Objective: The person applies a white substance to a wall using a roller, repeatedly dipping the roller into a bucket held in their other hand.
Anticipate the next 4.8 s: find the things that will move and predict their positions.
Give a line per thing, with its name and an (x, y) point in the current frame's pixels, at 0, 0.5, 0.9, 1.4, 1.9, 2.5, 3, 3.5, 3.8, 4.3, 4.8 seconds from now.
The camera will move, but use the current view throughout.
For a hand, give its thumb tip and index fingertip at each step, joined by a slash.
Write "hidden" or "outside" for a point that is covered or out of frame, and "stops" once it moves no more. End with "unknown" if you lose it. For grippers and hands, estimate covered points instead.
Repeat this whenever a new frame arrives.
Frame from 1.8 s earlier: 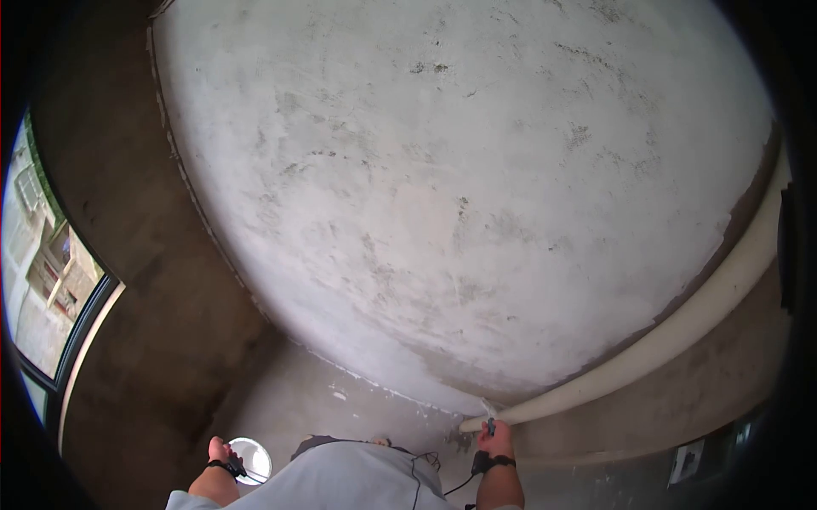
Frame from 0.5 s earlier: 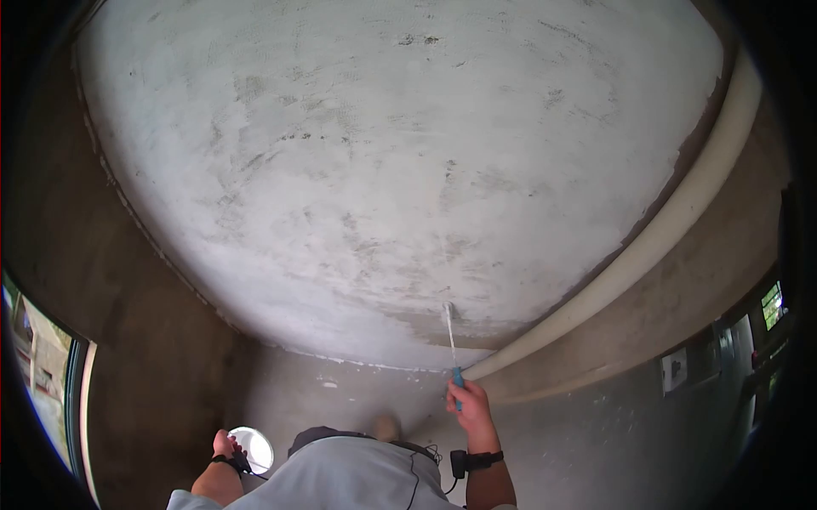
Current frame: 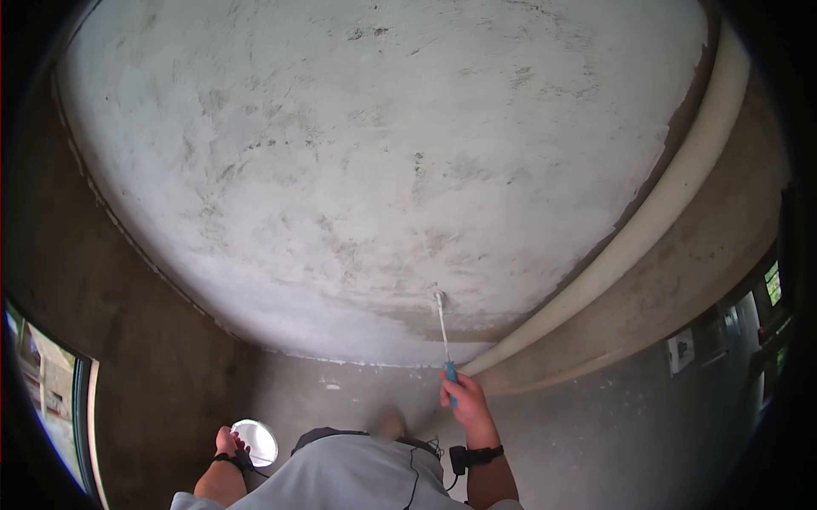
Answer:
small paint roller with blue handle: (446, 342) (420, 337) (387, 332) (380, 330) (438, 340) (490, 340) (466, 340) (442, 341) (430, 341) (434, 342) (449, 342)
small white paint bucket: (254, 442) (257, 449) (262, 472) (281, 502) (282, 484) (290, 461) (288, 471) (284, 497) (279, 498) (273, 482) (246, 454)
left hand: (232, 429)/(236, 435) (233, 436)/(236, 442) (237, 465)/(242, 469) (247, 494)/(257, 497) (255, 475)/(259, 480) (263, 451)/(269, 456) (262, 469)/(267, 473) (251, 492)/(260, 493) (247, 495)/(257, 495) (240, 474)/(247, 477) (226, 442)/(231, 448)
right hand: (449, 383)/(444, 378) (441, 371)/(434, 370) (413, 356)/(407, 358) (404, 351)/(405, 355) (456, 362)/(456, 365) (501, 366)/(497, 367) (479, 359)/(477, 363) (454, 356)/(455, 359) (440, 354)/(442, 358) (443, 358)/(445, 363) (450, 375)/(448, 377)

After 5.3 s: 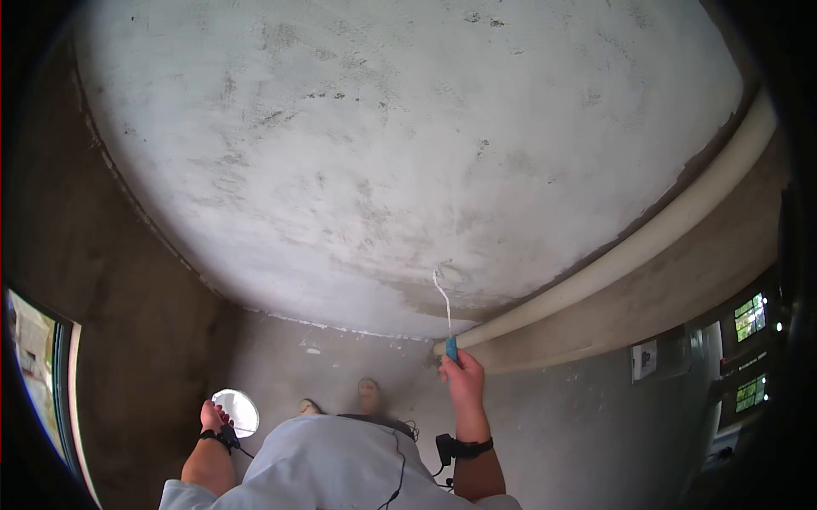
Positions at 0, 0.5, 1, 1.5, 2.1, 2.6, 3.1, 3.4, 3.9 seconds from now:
small paint roller with blue handle: (448, 316) (419, 312) (393, 313) (380, 313) (396, 315) (426, 334) (446, 337) (446, 324) (440, 320)
small white paint bucket: (235, 413) (244, 447) (257, 484) (266, 496) (254, 468) (245, 431) (245, 427) (245, 438) (256, 458)
left hand: (214, 401)/(219, 409) (220, 438)/(230, 441) (231, 482)/(238, 482) (242, 498)/(248, 499) (232, 462)/(243, 464) (229, 422)/(236, 427) (228, 416)/(233, 422) (226, 428)/(234, 433) (232, 451)/(238, 455)
right hand: (449, 357)/(447, 354) (426, 341)/(425, 344) (405, 324)/(406, 324) (387, 318)/(389, 319) (406, 332)/(404, 332) (435, 365)/(439, 361) (441, 363)/(440, 361) (443, 342)/(443, 348) (440, 326)/(443, 330)

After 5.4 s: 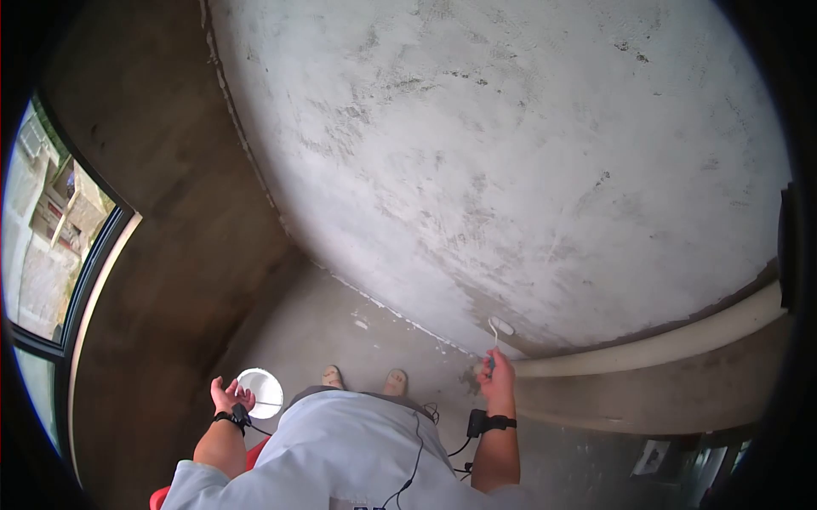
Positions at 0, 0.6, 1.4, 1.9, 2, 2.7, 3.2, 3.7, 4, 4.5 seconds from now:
small paint roller with blue handle: (497, 343) (485, 345) (490, 337) (494, 337) (495, 336) (492, 334) (497, 341) (519, 348) (534, 350) (547, 358)
small white paint bucket: (258, 393) (245, 376) (244, 399) (264, 389) (267, 390) (277, 408) (271, 395) (272, 366) (280, 360) (288, 365)
left hand: (222, 378)/(237, 382) (221, 361)/(234, 368) (223, 385)/(230, 391) (237, 384)/(241, 387) (240, 386)/(243, 387) (252, 409)/(252, 407) (245, 386)/(249, 388) (251, 359)/(254, 362) (263, 349)/(267, 351) (270, 351)/(273, 356)
right hand: (500, 348)/(493, 353) (489, 364)/(478, 367) (492, 348)/(484, 352) (503, 343)/(499, 345) (503, 341)/(499, 343) (500, 335)/(498, 336) (505, 344)/(502, 345) (522, 368)/(525, 358) (533, 377)/(536, 366) (545, 378)/(548, 370)

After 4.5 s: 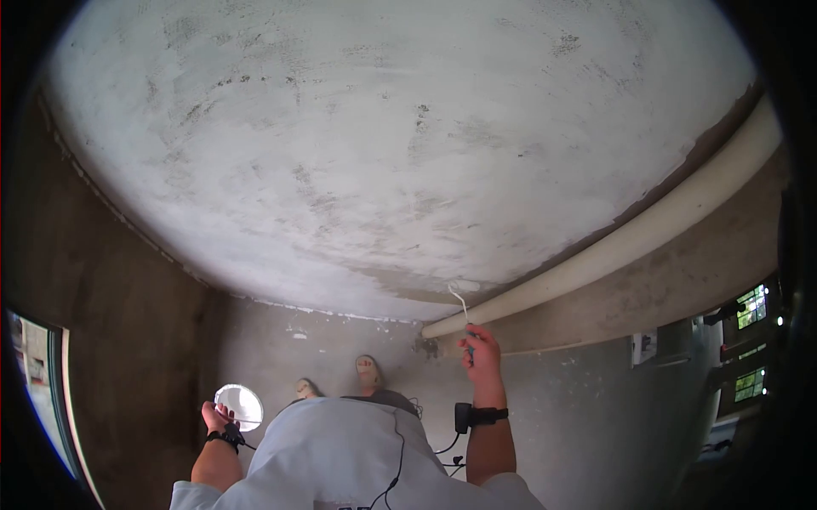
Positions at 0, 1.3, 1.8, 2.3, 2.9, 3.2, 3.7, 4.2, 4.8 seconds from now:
small paint roller with blue handle: (466, 315) (458, 314) (484, 319) (494, 321) (485, 317) (485, 314) (467, 313) (467, 306) (410, 346)
small white paint bucket: (237, 408) (241, 399) (260, 368) (251, 370) (262, 363) (267, 359) (278, 352) (276, 345) (291, 335)
left hand: (216, 403)/(222, 406) (215, 391)/(217, 397) (239, 355)/(237, 362) (235, 351)/(237, 358) (264, 344)/(270, 351) (275, 335)/(280, 343) (256, 339)/(254, 345) (260, 331)/(260, 336) (278, 308)/(284, 318)
right hand: (471, 337)/(472, 327) (463, 327)/(461, 328) (487, 343)/(481, 345) (495, 345)/(489, 346) (483, 334)/(480, 337) (482, 330)/(479, 334) (463, 315)/(463, 318) (469, 326)/(465, 328) (439, 386)/(441, 371)

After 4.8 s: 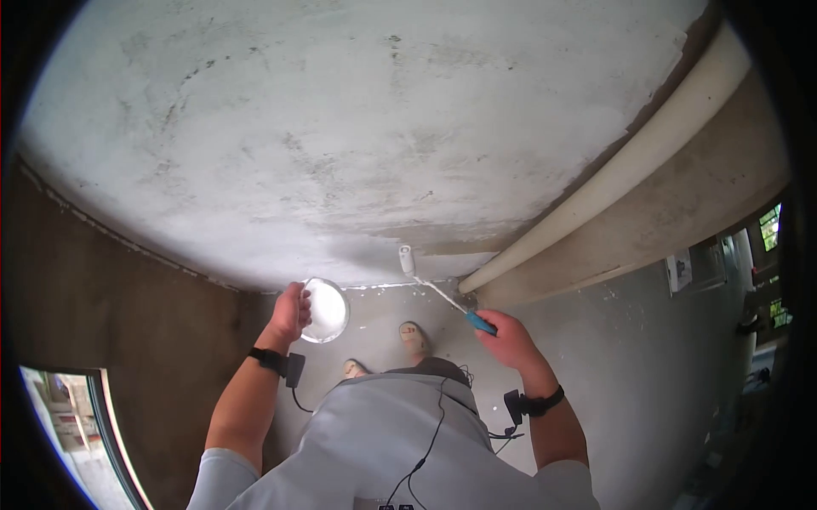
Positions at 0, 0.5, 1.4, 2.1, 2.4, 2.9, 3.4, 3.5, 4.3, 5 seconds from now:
small paint roller with blue handle: (443, 295) (371, 305) (357, 306) (369, 310) (365, 312) (372, 312) (384, 314) (381, 310) (390, 290) (386, 298)
small white paint bucket: (320, 310) (319, 314) (336, 310) (342, 308) (346, 313) (348, 309) (357, 306) (358, 304) (342, 291) (340, 294)
left hand: (303, 285)/(311, 294) (297, 275)/(307, 288) (327, 290)/(336, 295) (336, 294)/(344, 297) (339, 290)/(346, 294) (345, 290)/(353, 292) (357, 284)/(363, 285) (358, 283)/(363, 283) (327, 265)/(328, 266) (324, 265)/(329, 265)
right hand: (480, 331)/(481, 315) (433, 325)/(421, 306) (390, 316)/(387, 317) (406, 325)/(404, 324) (405, 325)/(401, 324) (410, 337)/(409, 328) (425, 331)/(425, 329) (421, 330)/(421, 328) (433, 317)/(434, 303) (431, 320)/(430, 306)

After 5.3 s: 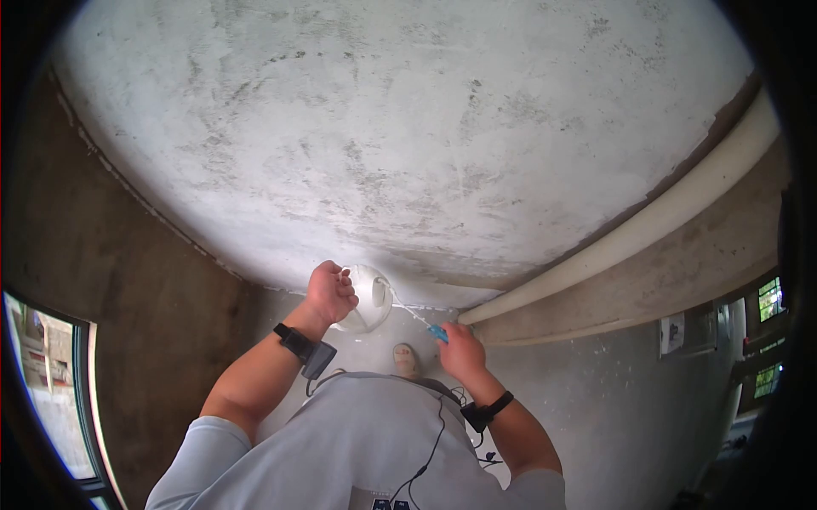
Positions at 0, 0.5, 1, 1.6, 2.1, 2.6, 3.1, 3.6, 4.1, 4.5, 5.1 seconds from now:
small paint roller with blue handle: (408, 310) (418, 311) (420, 316) (439, 322) (463, 342) (474, 360) (476, 352) (465, 352) (458, 341) (437, 340) (443, 330)
small white paint bucket: (361, 300) (368, 301) (375, 304) (396, 313) (423, 324) (437, 338) (433, 334) (417, 333) (407, 327) (395, 320) (392, 318)
left hand: (345, 269)/(349, 271) (353, 266)/(359, 273) (355, 267)/(366, 276) (377, 271)/(386, 282) (406, 283)/(414, 295) (430, 287)/(436, 301) (419, 287)/(426, 300) (400, 285)/(407, 298) (395, 282)/(401, 293) (376, 281)/(384, 289) (372, 280)/(380, 289)
right hand: (444, 341)/(447, 329) (453, 345)/(457, 333) (453, 346)/(456, 334) (468, 356)/(471, 344) (479, 382)/(484, 372) (483, 397)/(488, 390) (488, 390)/(493, 383) (478, 389)/(484, 383) (478, 379)/(484, 368) (462, 372)/(467, 361) (470, 369)/(476, 358)

